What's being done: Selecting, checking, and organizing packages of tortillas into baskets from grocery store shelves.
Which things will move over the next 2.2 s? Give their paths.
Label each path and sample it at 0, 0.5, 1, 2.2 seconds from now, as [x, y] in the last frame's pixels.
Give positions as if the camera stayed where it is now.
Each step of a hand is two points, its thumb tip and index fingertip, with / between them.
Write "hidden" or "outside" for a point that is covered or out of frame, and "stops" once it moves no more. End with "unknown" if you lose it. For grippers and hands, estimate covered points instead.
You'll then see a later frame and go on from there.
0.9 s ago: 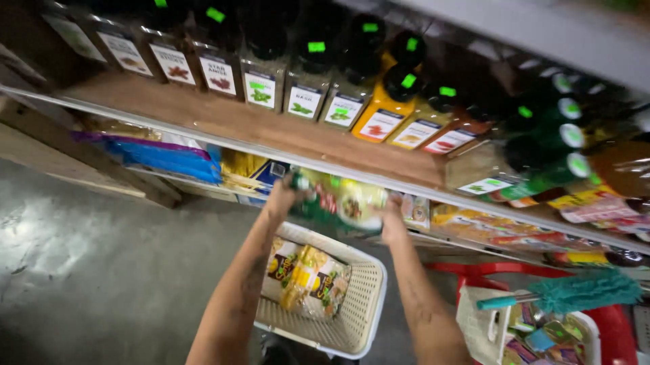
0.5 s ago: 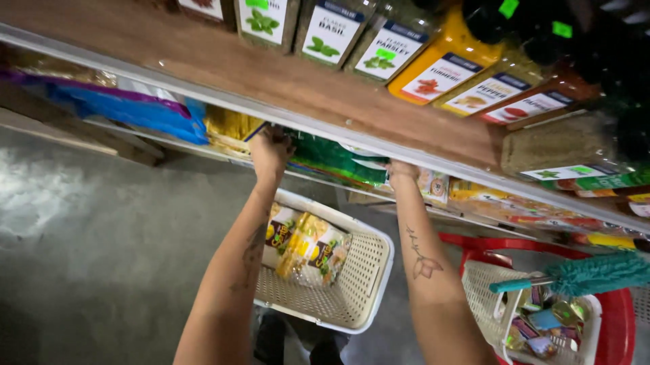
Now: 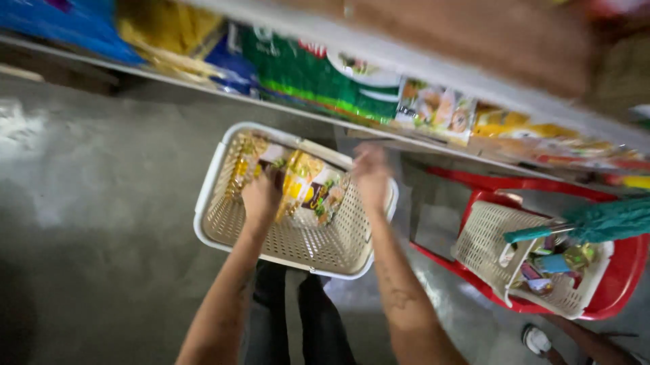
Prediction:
yellow and white wrapper package: [313, 190] [311, 190] [357, 239] outside
left hand: [278, 173]/[272, 176] [289, 207]/[282, 212] [348, 267]/[351, 262] outside
right hand: [373, 160]/[363, 157] [316, 247]/[312, 240] [389, 259]/[410, 228] outside

